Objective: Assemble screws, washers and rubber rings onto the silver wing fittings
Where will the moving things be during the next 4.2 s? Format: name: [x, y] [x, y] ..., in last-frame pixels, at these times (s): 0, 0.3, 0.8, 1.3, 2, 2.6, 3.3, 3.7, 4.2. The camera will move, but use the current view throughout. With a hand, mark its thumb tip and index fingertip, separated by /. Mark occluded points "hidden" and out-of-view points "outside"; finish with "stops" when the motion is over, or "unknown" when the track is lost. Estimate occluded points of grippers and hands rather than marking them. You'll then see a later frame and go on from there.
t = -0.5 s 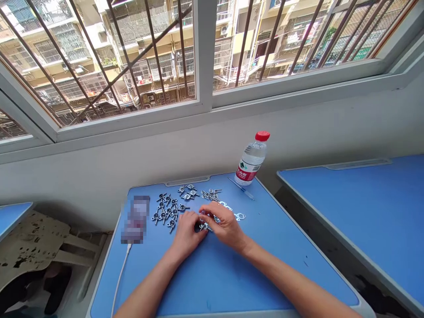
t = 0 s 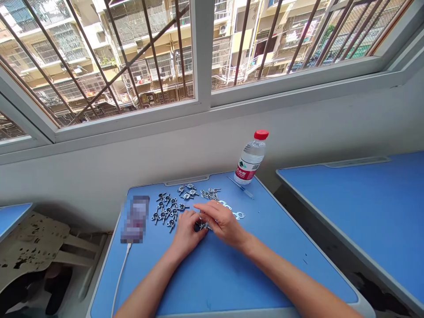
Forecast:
right hand: [203, 213]/[192, 207] [204, 212]/[195, 213] [202, 211]/[197, 215] [207, 209]/[202, 212] [206, 212]/[204, 217] [205, 211]/[207, 215] [209, 212]/[196, 206] [209, 208]/[201, 210] [208, 208]/[204, 214]

